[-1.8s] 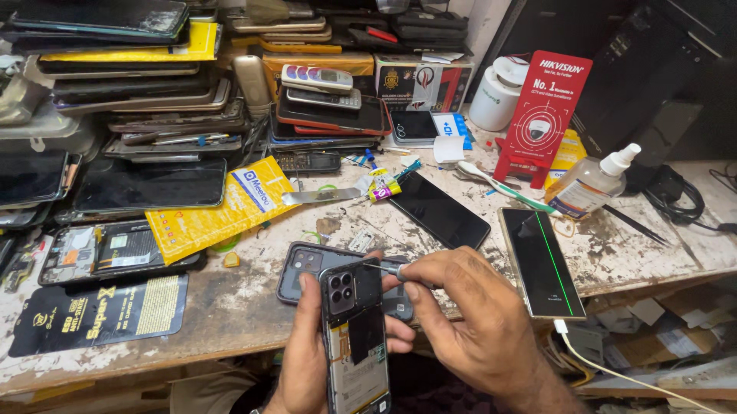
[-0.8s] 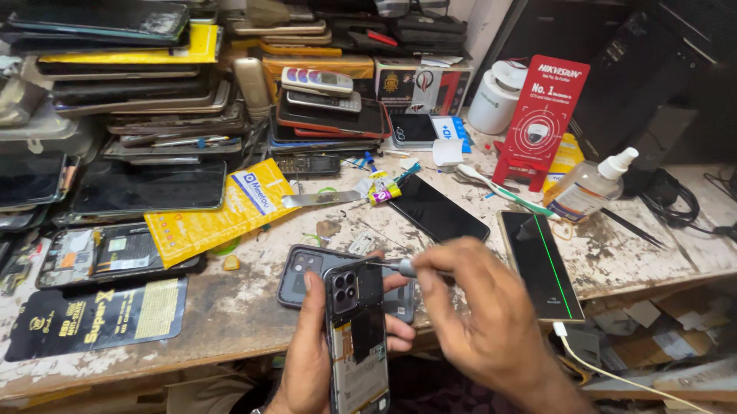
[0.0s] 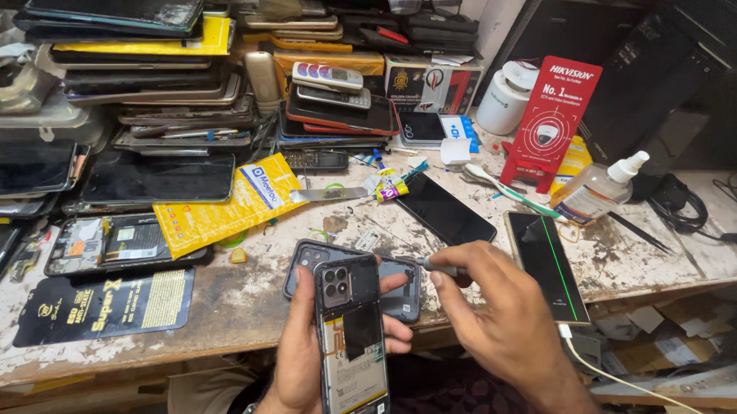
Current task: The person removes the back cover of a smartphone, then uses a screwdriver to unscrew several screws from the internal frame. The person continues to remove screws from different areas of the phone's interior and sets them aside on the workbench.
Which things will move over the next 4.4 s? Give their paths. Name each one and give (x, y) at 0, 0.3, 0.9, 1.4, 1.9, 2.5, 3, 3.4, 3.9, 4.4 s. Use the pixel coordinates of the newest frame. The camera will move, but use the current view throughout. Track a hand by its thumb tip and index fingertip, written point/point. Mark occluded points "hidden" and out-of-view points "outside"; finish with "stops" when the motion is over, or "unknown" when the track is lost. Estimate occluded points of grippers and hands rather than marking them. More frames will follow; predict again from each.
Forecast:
opened smartphone: (351, 339) (358, 339) (367, 343) (368, 345) (378, 355) (383, 364) (384, 378) (385, 382) stops
silver precision screwdriver: (443, 268) (439, 282) (405, 285) (504, 261) (442, 306) (433, 335) (437, 329) (434, 324) (442, 332) (453, 347)
black camera lens cover: (335, 285) (343, 285) (356, 290) (354, 295) (371, 312) (373, 322) (380, 332) (385, 335) (395, 337) (393, 344)
left hand: (294, 270)/(380, 262) (304, 268)/(391, 265) (319, 274)/(388, 251) (315, 274)/(394, 256) (331, 299)/(393, 271) (344, 314)/(390, 278) (352, 328)/(394, 290) (362, 333)/(402, 303) (371, 338)/(409, 308) (368, 348)/(405, 305)
right hand: (436, 279)/(440, 262) (441, 295)/(439, 278) (402, 300)/(405, 277) (527, 266)/(501, 249) (408, 305)/(405, 290) (390, 324)/(394, 301) (389, 351)/(394, 322) (395, 358)/(405, 328) (400, 361)/(415, 339) (408, 362)/(412, 336)

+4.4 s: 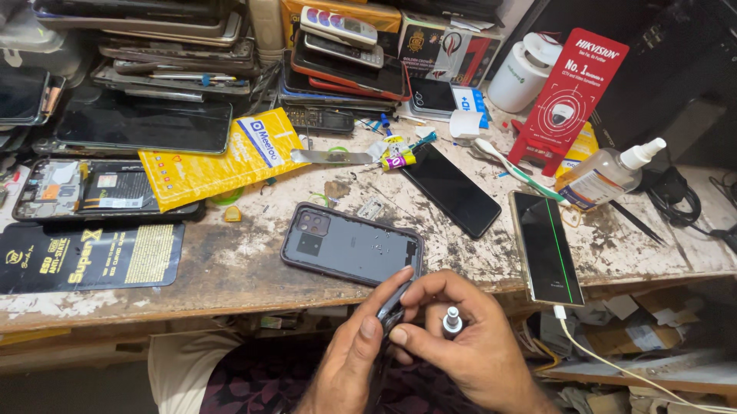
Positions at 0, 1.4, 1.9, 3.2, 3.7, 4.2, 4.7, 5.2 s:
opened smartphone: (381, 356) (365, 341) (363, 332) (380, 337) (378, 333) (375, 332) (370, 323) (366, 321)
silver precision screwdriver: (451, 322) (417, 197) (482, 238) (433, 297) (431, 287) (436, 282) (433, 280) (431, 269)
black camera lens cover: (391, 315) (391, 189) stops
left hand: (367, 318)/(404, 278) (314, 270)/(396, 256) (312, 262)/(387, 247) (338, 271)/(399, 254) (339, 269)/(399, 251) (333, 266)/(393, 247) (325, 259)/(386, 239) (317, 255)/(381, 239)
right hand: (405, 334)/(410, 309) (407, 202)/(410, 194) (483, 246)/(484, 213) (420, 308)/(438, 278) (424, 307)/(434, 263) (427, 297)/(437, 253) (430, 286)/(431, 258) (438, 290)/(445, 275)

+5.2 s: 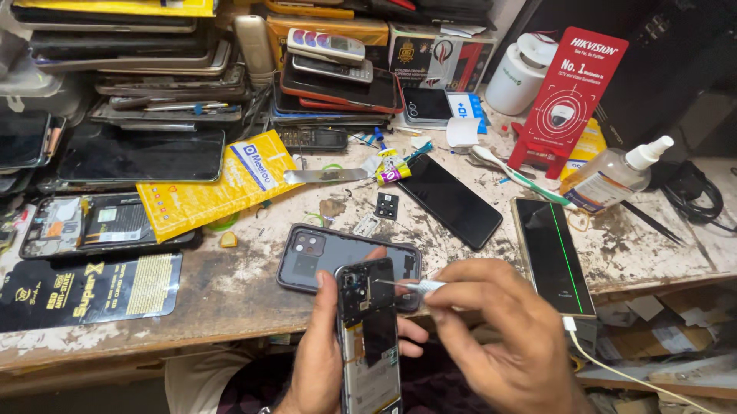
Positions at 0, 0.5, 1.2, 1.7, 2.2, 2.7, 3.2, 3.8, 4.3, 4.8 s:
silver precision screwdriver: (428, 286) (426, 277) (410, 281) (422, 283) (419, 281) (428, 281) (424, 282) (429, 278) (414, 296) (406, 288)
left hand: (315, 275)/(382, 253) (303, 278)/(390, 264) (318, 279)/(384, 251) (323, 281)/(386, 255) (326, 281)/(385, 254) (326, 278)/(385, 251) (325, 277)/(384, 252) (319, 275)/(402, 266) (329, 274)/(394, 249) (335, 277)/(394, 253)
right hand: (437, 308)/(442, 293) (435, 298)/(434, 281) (422, 303)/(423, 281) (415, 292)/(424, 262) (421, 288)/(423, 262) (431, 290)/(435, 257) (424, 296)/(432, 274) (440, 291)/(436, 274) (413, 309)/(420, 285) (423, 307)/(423, 284)

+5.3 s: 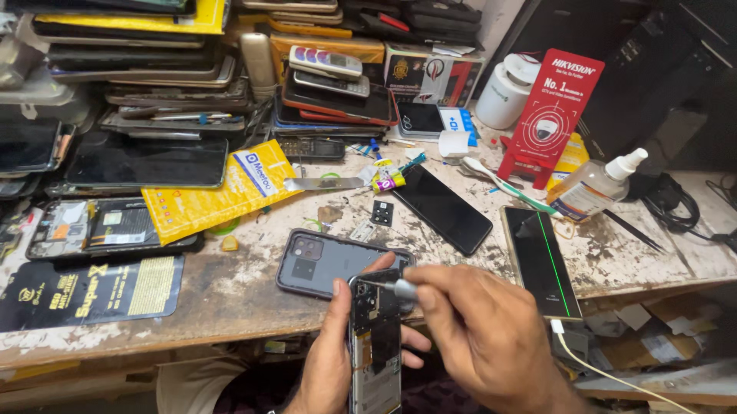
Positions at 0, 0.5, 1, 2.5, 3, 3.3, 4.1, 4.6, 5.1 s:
opened smartphone: (375, 346) (373, 346) (362, 344) (372, 348) (370, 346) (359, 344) (359, 337) (333, 356) (326, 367)
silver precision screwdriver: (407, 289) (412, 285) (439, 281) (416, 295) (404, 286) (436, 266) (424, 224) (426, 227) (429, 230)
flat metal pry tool: (325, 184) (325, 184) (325, 184) (325, 184) (325, 184) (325, 184) (325, 184) (309, 181) (358, 188)
left hand: (333, 283)/(390, 260) (330, 281)/(388, 258) (313, 280)/(377, 261) (333, 287)/(388, 268) (329, 282)/(388, 266) (306, 279)/(375, 263) (304, 280)/(384, 270) (266, 301)/(352, 293) (305, 333)/(323, 314)
right hand: (411, 297)/(416, 271) (414, 303)/(417, 266) (438, 296)/(443, 278) (410, 303)/(418, 276) (412, 309)/(410, 291) (448, 290)/(446, 272) (406, 229)/(416, 224) (326, 192)/(325, 179) (379, 205)/(371, 187)

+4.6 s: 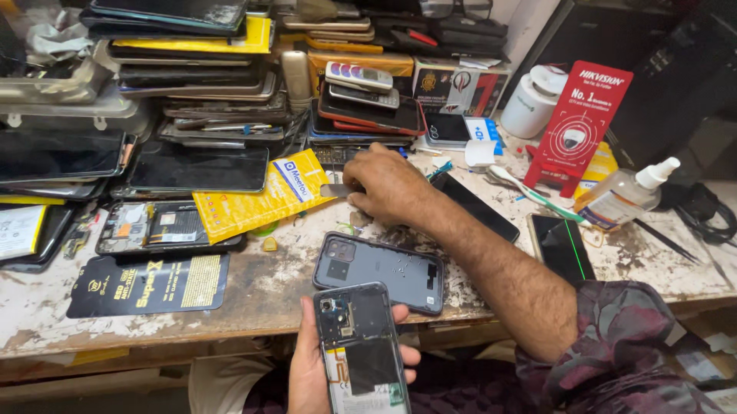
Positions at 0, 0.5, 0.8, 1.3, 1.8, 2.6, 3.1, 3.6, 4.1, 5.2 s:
opened smartphone: (362, 359) (355, 369) (358, 368) (361, 367) (363, 363) (369, 374) (364, 342) (360, 299) (359, 293) (333, 289)
flat metal pry tool: (341, 190) (395, 197) (399, 306) (396, 322) (393, 316) (398, 320) (412, 275) (422, 242) (430, 236) (424, 272)
left hand: (299, 303)/(380, 298) (336, 335)/(351, 318) (343, 336)/(355, 323) (351, 336)/(353, 305) (356, 340)/(348, 319) (356, 350)/(363, 331) (371, 308)/(368, 285) (379, 267)/(378, 253) (379, 259)/(376, 243) (331, 244)/(331, 225)
right hand: (354, 200)/(353, 188) (410, 213)/(403, 195) (406, 317)/(396, 314) (394, 320)/(396, 325) (396, 322)/(401, 323) (392, 325)/(394, 346) (397, 289)/(398, 282) (419, 249)/(413, 240) (413, 244)/(407, 238) (413, 273)/(405, 254)

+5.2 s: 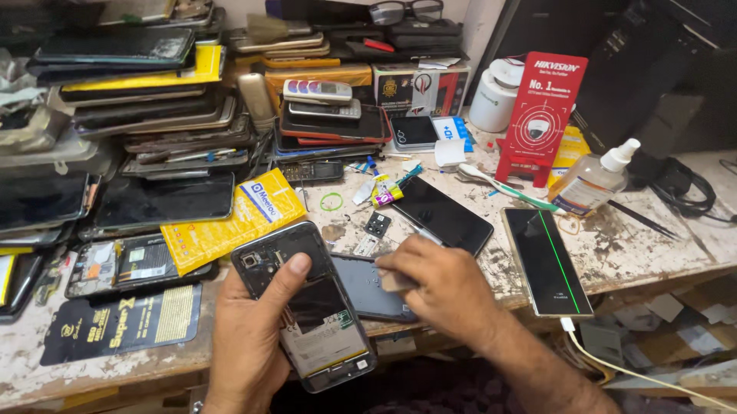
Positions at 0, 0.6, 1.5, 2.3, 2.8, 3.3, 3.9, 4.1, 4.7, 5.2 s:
opened smartphone: (307, 308) (314, 294) (357, 307) (305, 280) (300, 283) (298, 287) (300, 288) (300, 289) (307, 290) (310, 295)
flat metal pry tool: (397, 281) (421, 318) hidden (436, 321) (432, 324) (423, 328) (422, 319) (415, 322) (407, 331) (411, 324)
left hand: (301, 263)/(301, 243) (287, 268)/(285, 249) (374, 319)/(364, 255) (336, 283)/(282, 252) (344, 290)/(278, 259) (348, 291)/(284, 272) (344, 295)/(277, 262) (329, 292)/(281, 256) (314, 291)/(298, 265) (338, 297)/(289, 256)
right hand: (391, 281)/(382, 263) (382, 332)/(380, 305) (402, 271)/(404, 239) (408, 318)/(402, 303) (402, 323)/(400, 305) (396, 318)/(398, 304) (390, 311)/(391, 301) (385, 317)/(389, 304) stops

